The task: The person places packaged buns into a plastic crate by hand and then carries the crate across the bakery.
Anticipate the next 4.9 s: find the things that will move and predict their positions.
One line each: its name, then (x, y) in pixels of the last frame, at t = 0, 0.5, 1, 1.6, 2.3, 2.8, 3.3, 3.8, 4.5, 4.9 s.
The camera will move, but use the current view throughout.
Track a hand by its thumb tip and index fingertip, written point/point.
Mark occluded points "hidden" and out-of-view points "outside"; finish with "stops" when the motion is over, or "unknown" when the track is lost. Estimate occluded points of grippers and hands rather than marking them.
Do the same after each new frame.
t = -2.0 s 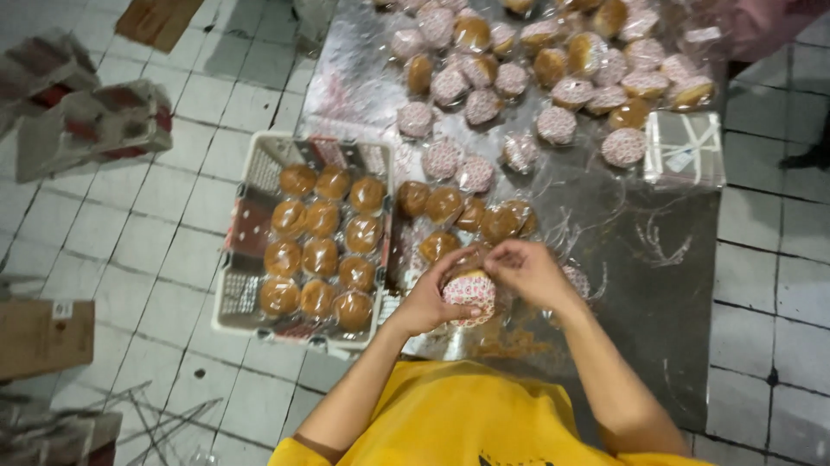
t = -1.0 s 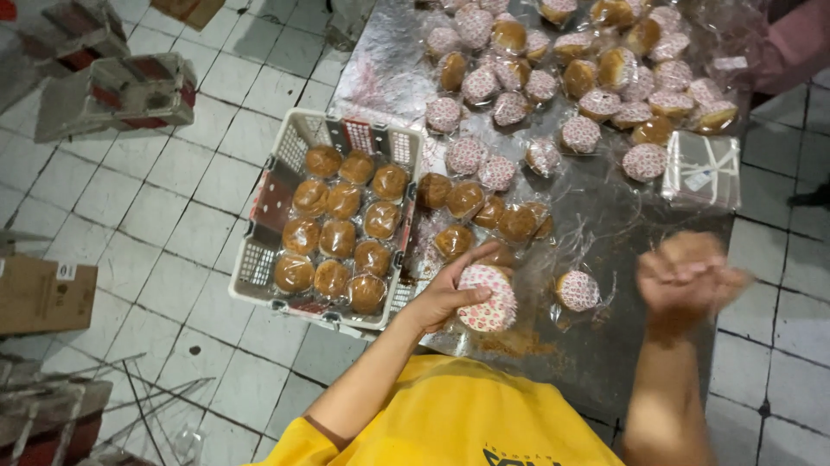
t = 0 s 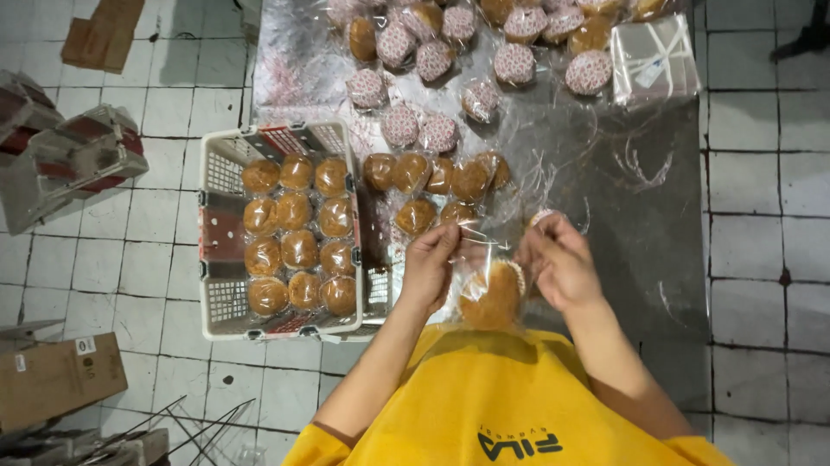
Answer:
wrapped bun in patterned liner: (490, 295) (464, 242) (459, 224) hidden hidden (443, 219) stops
wrapped bun in patterned liner: (514, 62) (514, 62) (508, 64) (478, 123) (471, 230) (481, 294) (446, 275) (525, 269) (552, 213) (546, 159)
left hand: (456, 224)/(463, 228) (443, 224)/(446, 232) (458, 231)/(459, 198) (488, 129)/(458, 96) (473, 243)/(455, 188) (481, 301)/(465, 215) (444, 270)/(434, 220) (503, 222)/(502, 204) (528, 201)/(517, 199) (560, 167)/(544, 141)
right hand: (523, 234)/(532, 234) (485, 246)/(492, 233) (501, 93)/(510, 60) (510, 138)/(507, 137) (510, 216)/(506, 235) (481, 220)/(480, 214) (563, 255)/(561, 242) (528, 282)/(525, 254) (577, 228)/(592, 216) (584, 143)/(585, 132)

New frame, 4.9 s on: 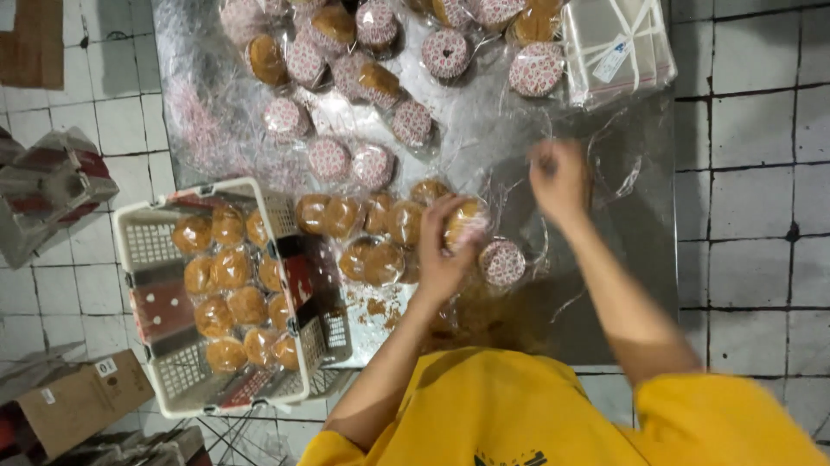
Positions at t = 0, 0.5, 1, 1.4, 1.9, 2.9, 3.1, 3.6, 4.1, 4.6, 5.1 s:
wrapped bun in patterned liner: (464, 227) (491, 205) stops
wrapped bun in patterned liner: (536, 69) (504, 97) (426, 285) (351, 314) (316, 357) (323, 382) (326, 381) (353, 408) (326, 385) (406, 341) (387, 291)
left hand: (481, 235)/(463, 201) (484, 221)/(474, 196) (407, 292)/(411, 255) (336, 358)/(314, 299) (275, 381)/(292, 330) (309, 425)/(288, 354) (296, 428)/(288, 350) outside/(291, 362) (302, 421)/(309, 353) (342, 361)/(343, 305) (328, 301)/(324, 299)
right hand: (528, 168)/(528, 155) (496, 129)/(507, 88) (459, 311)/(490, 239) (384, 340)/(409, 289) (332, 374)/(339, 345) (319, 419)/(339, 353) (349, 387)/(354, 357) (325, 333)/(334, 338) (454, 347)/(458, 316) (388, 370)/(391, 331) (406, 297)/(428, 297)

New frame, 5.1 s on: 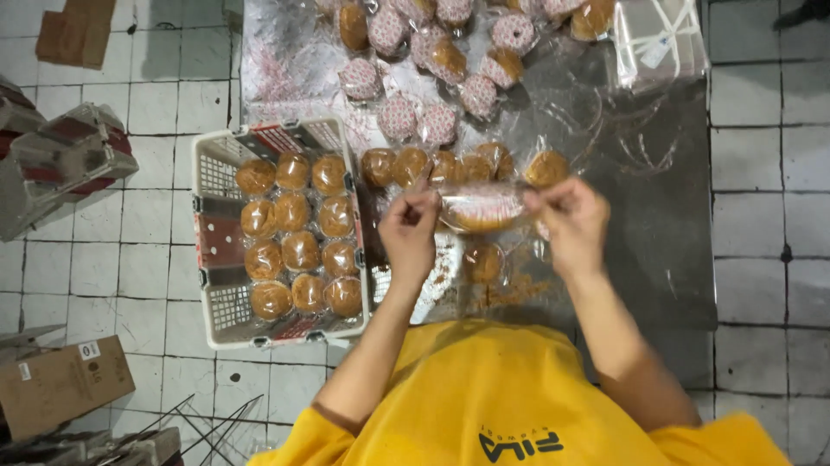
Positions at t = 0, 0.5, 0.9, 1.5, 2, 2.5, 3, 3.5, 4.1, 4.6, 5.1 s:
wrapped bun in patterned liner: (481, 207) (422, 165) (444, 152) (439, 154) (439, 154) (439, 154) (439, 154) (439, 154) (434, 156) (406, 149) (319, 167)
wrapped bun in patterned liner: (479, 95) (479, 95) (478, 81) (506, 124) stops
wrapped bun in patterned liner: (501, 67) (501, 67) (501, 67) (509, 80) (484, 105) (468, 105) (282, 203) (242, 178) stops
wrapped bun in patterned liner: (446, 61) (446, 61) (446, 61) (446, 61) (484, 57) (549, 66) (359, 170) (275, 164) stops
wrapped bun in patterned liner: (411, 166) (411, 166) (411, 166) (411, 166) (411, 166) (411, 166) (411, 166) (411, 166) (401, 163) (354, 198) (247, 219)
left hand: (439, 198)/(434, 197) (427, 161)/(410, 140) (476, 181)/(466, 139) (496, 140)/(483, 92) (485, 99)/(473, 92) (444, 105)/(447, 86) (278, 204)/(259, 192) (263, 197)/(224, 183) (400, 185)/(398, 152) (368, 221)/(338, 183) (261, 250)/(250, 213)
right hand: (516, 196)/(535, 198) (478, 156)/(480, 142) (468, 106)/(479, 70) (503, 99)/(507, 66) (490, 72)/(485, 52) (534, 87)/(527, 67) (365, 184)/(355, 142) (274, 184)/(265, 149) (428, 177)/(431, 127) (390, 152)/(392, 118) (312, 188)/(297, 149)

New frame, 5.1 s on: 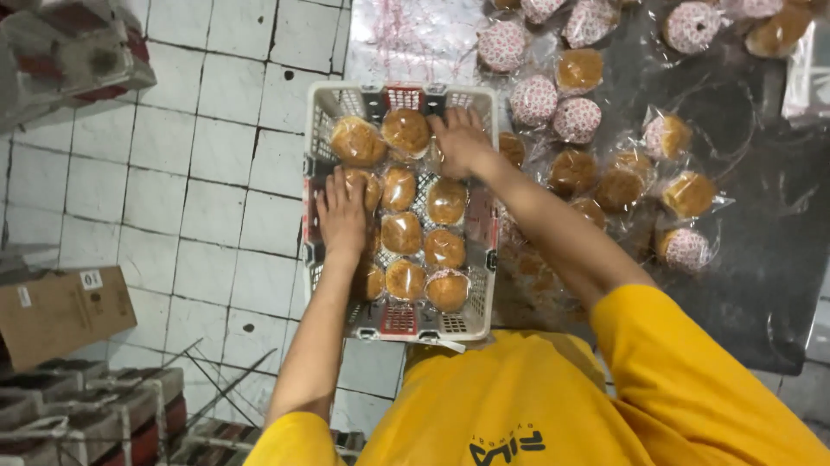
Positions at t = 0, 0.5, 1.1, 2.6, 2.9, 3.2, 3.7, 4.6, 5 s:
wrapped bun in patterned liner: (510, 149) (505, 146) (462, 188) (406, 192) stops
wrapped bun in patterned liner: (577, 119) (605, 115) (579, 191) (458, 197) stops
wrapped bun in patterned liner: (535, 215) (535, 215) (535, 215) (384, 248) (363, 243) stops
wrapped bun in patterned liner: (572, 171) (572, 171) hidden (459, 248) (405, 241) (416, 245) stops
wrapped bun in patterned liner: (619, 189) (619, 189) (619, 189) (619, 189) (619, 189) (586, 184) (597, 212) (366, 289) (359, 295)
wrapped bun in patterned liner: hidden hidden hidden (639, 195) (639, 195) (639, 195) (645, 204) (460, 249) (458, 246)
left hand: (366, 227)/(362, 185) (529, 177)/(528, 143) (486, 220)/(476, 158) (420, 262)/(373, 232) (387, 253)/(344, 231) (524, 246)/(516, 199) (594, 235)/(589, 189) (397, 325)/(373, 268) (414, 266)/(420, 231)
right hand: (446, 170)/(436, 121) (597, 130)/(610, 110) (606, 188)/(599, 150) (467, 268)/(454, 218) (414, 268)/(395, 235) (561, 217)/(565, 181) (644, 212)/(624, 196) (464, 285)/(444, 250) (472, 275)/(463, 240)

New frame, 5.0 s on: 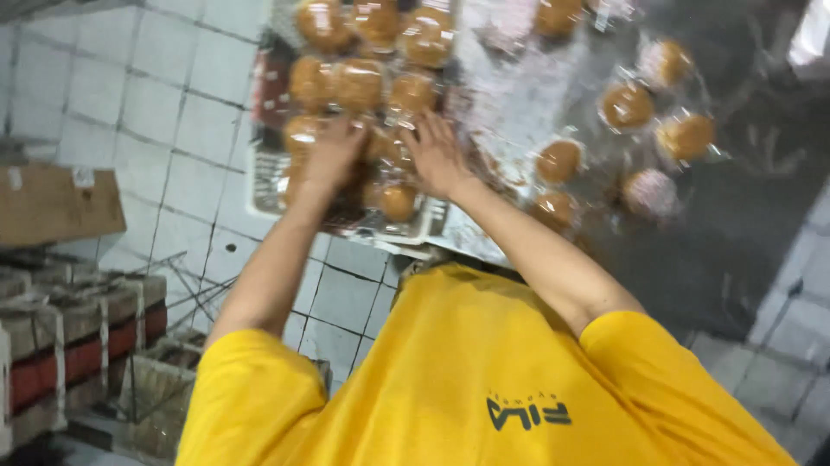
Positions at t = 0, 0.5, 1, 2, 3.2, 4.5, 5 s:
wrapped bun in patterned liner: (559, 160) (566, 140) (409, 176) (361, 186) (355, 193) stops
wrapped bun in patterned liner: (650, 193) (650, 193) (650, 193) (650, 193) (620, 187) (521, 222) (497, 241)
wrapped bun in patterned liner: (554, 211) (554, 211) (555, 210) (398, 195) (405, 200) stops
left hand: (362, 165)/(369, 126) (425, 183)/(403, 135) (377, 187)/(371, 156) (352, 204)/(357, 168) (644, 210)/(604, 179) (524, 236)/(538, 164) (488, 257)/(506, 166)
right hand: (413, 176)/(405, 133) (544, 169)/(571, 123) (538, 231)/(551, 188) (391, 213)/(383, 178) (633, 201)/(654, 162) (634, 150)/(645, 153) (517, 171)/(524, 169)

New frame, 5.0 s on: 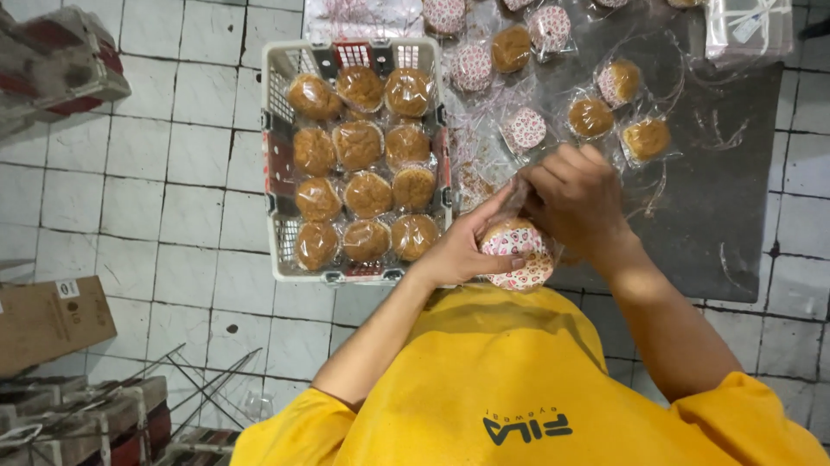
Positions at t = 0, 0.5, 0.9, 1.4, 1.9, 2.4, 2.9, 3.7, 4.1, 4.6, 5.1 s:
wrapped bun in patterned liner: (515, 252) (563, 231) (639, 178) (639, 219) (563, 222) (462, 177) (286, 137) (322, 171) (316, 103) (353, 81) (353, 81)
wrapped bun in patterned liner: (590, 116) (590, 116) (590, 116) (590, 116) (590, 116) (590, 116) (590, 116) (590, 116) (590, 116) (584, 124) (510, 167)
wrapped bun in patterned liner: (525, 128) (525, 128) (525, 128) (525, 128) (525, 128) (528, 134) (510, 103) (376, 81) (379, 103) (399, 85) (399, 85)
left hand: (519, 263)/(514, 181) (549, 203)/(548, 171) (600, 175)/(579, 150) (609, 162)/(607, 161) (546, 203)/(538, 216) (471, 184)/(441, 158) (315, 150)/(284, 120) (346, 178)/(330, 147) (363, 131)/(345, 86) (526, 172)/(513, 143) (505, 163)/(497, 145)
right hand: (523, 184)/(529, 180) (650, 211)/(647, 192) (619, 209)/(624, 172) (665, 165)/(665, 163) (575, 230)/(578, 230) (530, 154)/(529, 114) (548, 99)/(500, 92) (384, 71)/(388, 66) (390, 112)/(408, 91) (567, 136)/(588, 103) (592, 96)/(602, 69)

